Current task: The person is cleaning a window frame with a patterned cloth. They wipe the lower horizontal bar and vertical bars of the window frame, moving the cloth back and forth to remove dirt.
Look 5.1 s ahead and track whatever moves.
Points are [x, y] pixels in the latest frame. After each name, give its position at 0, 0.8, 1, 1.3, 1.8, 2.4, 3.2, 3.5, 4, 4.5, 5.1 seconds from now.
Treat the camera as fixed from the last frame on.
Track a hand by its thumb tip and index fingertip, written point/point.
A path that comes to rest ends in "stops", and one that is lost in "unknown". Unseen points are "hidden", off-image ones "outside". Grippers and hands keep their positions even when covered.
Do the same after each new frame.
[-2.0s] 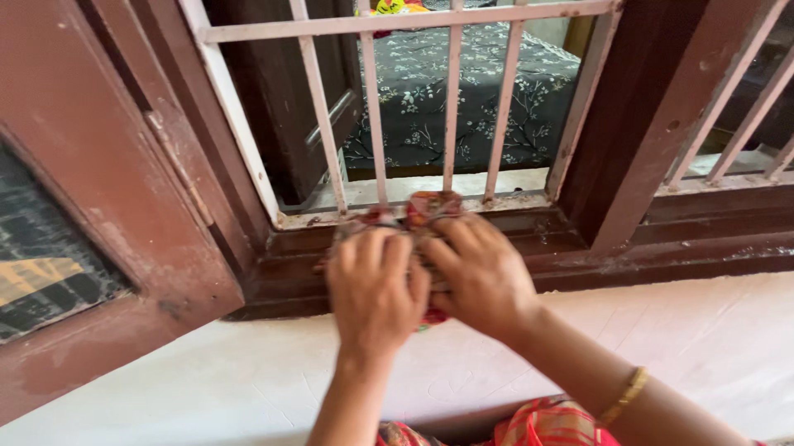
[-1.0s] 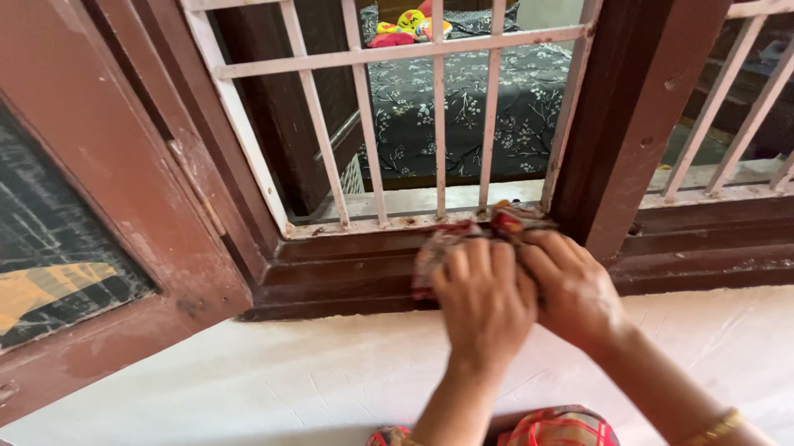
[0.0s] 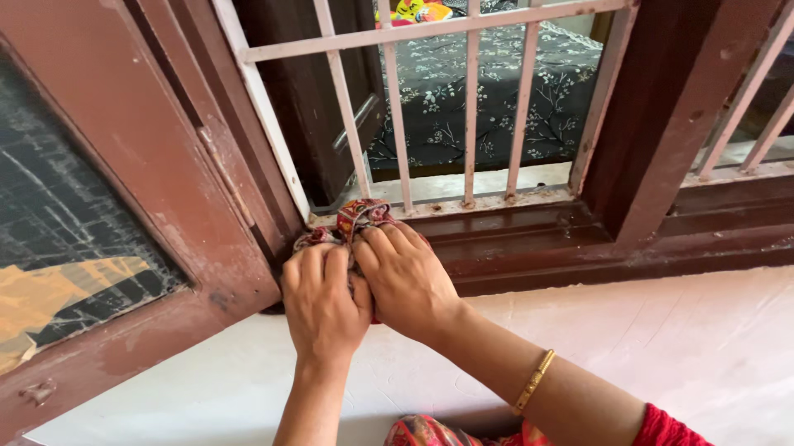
red patterned cloth: [347, 242] [537, 232] [527, 234] [428, 242] [368, 248] [523, 225] [373, 248] [418, 246] [528, 239] [406, 240] [397, 246]
left hand: [350, 267]/[346, 253] [560, 260]/[547, 245] [533, 267]/[524, 248] [435, 267]/[424, 250] [383, 265]/[367, 255] [556, 255]/[541, 241] [382, 255]/[362, 247] [441, 248]/[423, 241] [556, 254]/[540, 242] [419, 263]/[402, 250] [421, 260]/[400, 251]
right hand: [362, 286]/[361, 253] [565, 281]/[563, 244] [540, 294]/[542, 243] [454, 287]/[444, 242] [397, 280]/[387, 249] [558, 266]/[555, 231] [396, 281]/[384, 249] [455, 270]/[441, 239] [553, 274]/[550, 228] [429, 281]/[420, 237] [428, 271]/[415, 246]

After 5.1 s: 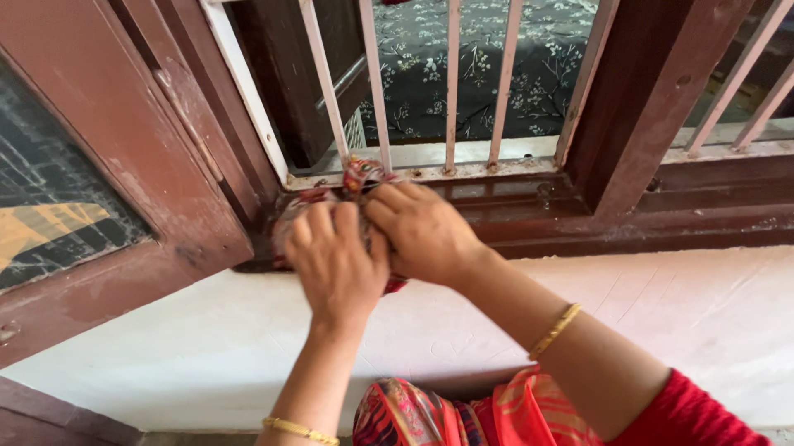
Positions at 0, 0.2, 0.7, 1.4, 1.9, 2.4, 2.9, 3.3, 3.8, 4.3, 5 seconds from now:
red patterned cloth: [350, 211] [417, 209] [476, 207] [327, 220] [451, 207] [477, 206] [340, 212] [354, 211] [479, 65] [482, 77] [490, 52]
left hand: [375, 226]/[353, 215] [444, 226]/[427, 213] [486, 230]/[474, 214] [337, 240]/[322, 220] [466, 227]/[453, 210] [489, 228]/[483, 211] [352, 231]/[335, 215] [372, 224]/[356, 211] [432, 25]/[392, 13] [464, 66]/[450, 74] outside
right hand: [381, 237]/[368, 211] [450, 234]/[442, 205] [478, 245]/[486, 194] [344, 248]/[336, 214] [475, 243]/[471, 200] [488, 240]/[496, 200] [359, 247]/[360, 220] [382, 235]/[376, 213] [524, 43]/[519, 45] [494, 68]/[498, 42] [506, 15]/outside

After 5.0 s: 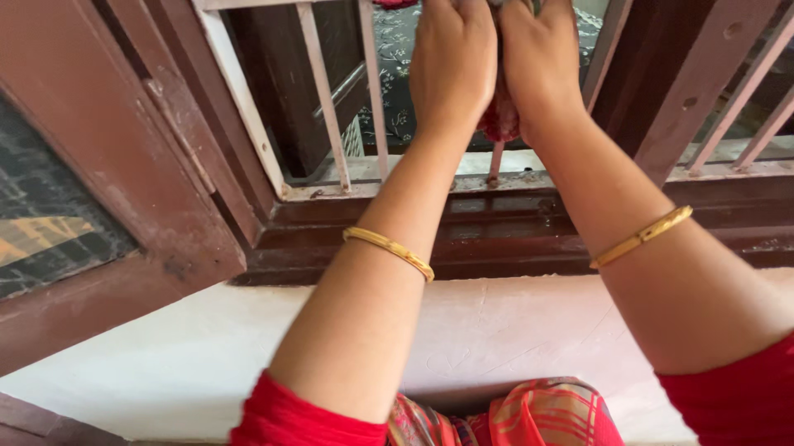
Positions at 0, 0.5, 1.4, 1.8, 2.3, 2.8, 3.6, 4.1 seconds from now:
red patterned cloth: [499, 62] [485, 147] [416, 51] [424, 150] [435, 49] [427, 160] [353, 59] [365, 159]
left hand: outside/[458, 10] [465, 135]/[453, 134] [386, 36]/[355, 28] [397, 134]/[379, 125] [389, 23]/[362, 12] [402, 142]/[381, 127] [327, 45]/[309, 41] [345, 142]/[321, 144]
right hand: [515, 26]/[513, 6] [500, 139]/[503, 118] [444, 39]/[446, 18] [446, 132]/[451, 111] [451, 27]/[442, 4] [445, 152]/[449, 135] [375, 54]/[374, 26] [381, 146]/[377, 129]

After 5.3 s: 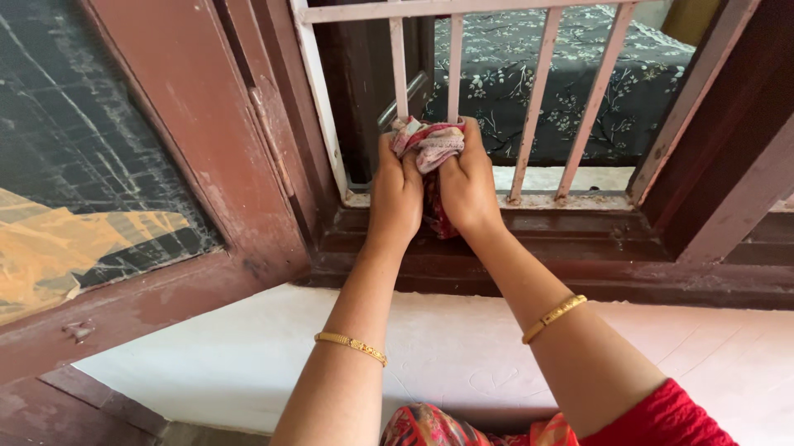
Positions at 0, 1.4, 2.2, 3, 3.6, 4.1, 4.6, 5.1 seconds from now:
red patterned cloth: [432, 156] [436, 159] [439, 160] [438, 135] [466, 140] [500, 110] [486, 155] [492, 85]
left hand: [407, 144]/[408, 124] [414, 138]/[413, 130] [414, 153]/[413, 139] [412, 126]/[405, 107] [433, 137]/[425, 115] [468, 77]/[455, 83] [456, 130]/[447, 131] [459, 55]/[452, 60]
right hand: [447, 147]/[440, 124] [447, 144]/[440, 130] [447, 149]/[440, 137] [451, 125]/[444, 101] [514, 158]/[553, 109] [522, 104]/[518, 78] [508, 149]/[514, 125] [521, 83]/[541, 45]

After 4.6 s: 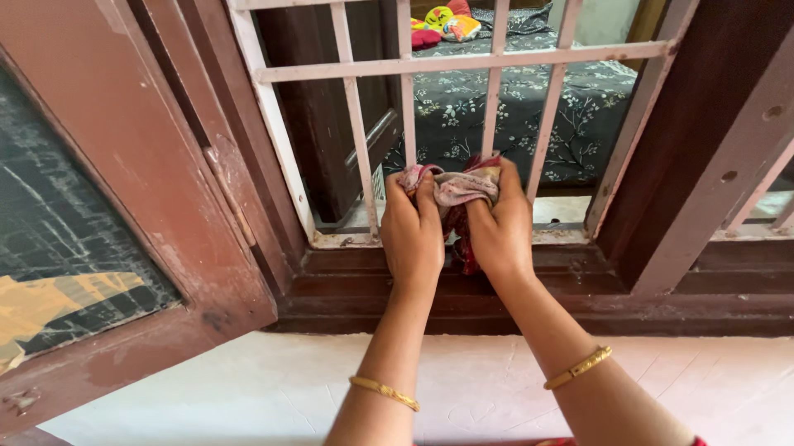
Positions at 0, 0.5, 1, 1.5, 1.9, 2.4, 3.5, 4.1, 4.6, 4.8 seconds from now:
red patterned cloth: [457, 196] [458, 129] [457, 197] [504, 218] [491, 255] [369, 259] [453, 277] [374, 274] [534, 271] [538, 278]
left hand: [425, 173]/[417, 173] [423, 103]/[417, 106] [427, 169]/[423, 172] [471, 225]/[447, 206] [484, 275]/[472, 254] [364, 287]/[347, 250] [438, 292]/[424, 270] [367, 286]/[349, 273] [527, 290]/[511, 268] [531, 300]/[516, 277]
right hand: [478, 190]/[483, 165] [486, 125]/[503, 89] [478, 192]/[477, 173] [562, 240]/[570, 193] [523, 281]/[527, 250] [388, 297]/[381, 259] [474, 309]/[472, 273] [395, 297]/[401, 284] [572, 300]/[568, 278] [579, 310]/[572, 281]

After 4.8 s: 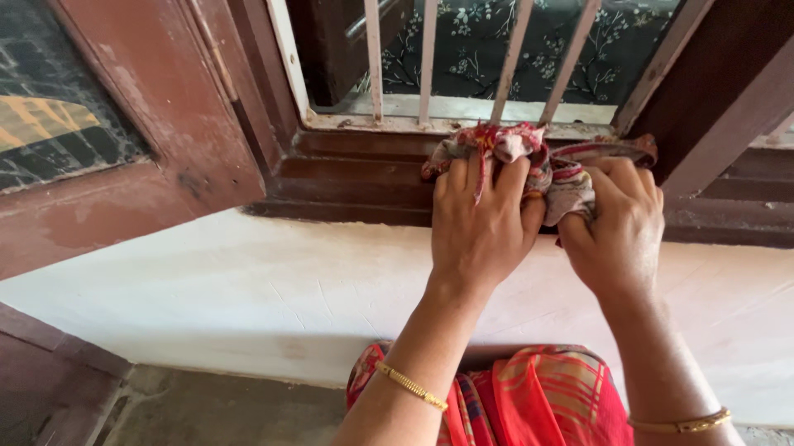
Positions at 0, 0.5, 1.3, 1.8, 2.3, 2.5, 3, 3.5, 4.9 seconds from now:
red patterned cloth: [538, 171] [360, 157] [453, 139] [349, 141] [551, 152] [564, 153] [403, 140] [373, 145] [350, 173]
left hand: [528, 191]/[516, 166] [354, 168]/[332, 146] [457, 160]/[440, 134] [354, 163]/[340, 141] [563, 179]/[555, 161] [573, 179]/[568, 163] [410, 172]/[398, 148] [372, 168]/[362, 143] [342, 203]/[333, 175]
right hand: [575, 208]/[573, 179] [392, 196]/[391, 161] [494, 175]/[490, 147] [392, 170]/[381, 138] [591, 187]/[595, 164] [605, 201]/[610, 180] [440, 185]/[449, 171] [410, 177]/[409, 157] [377, 207]/[364, 182]

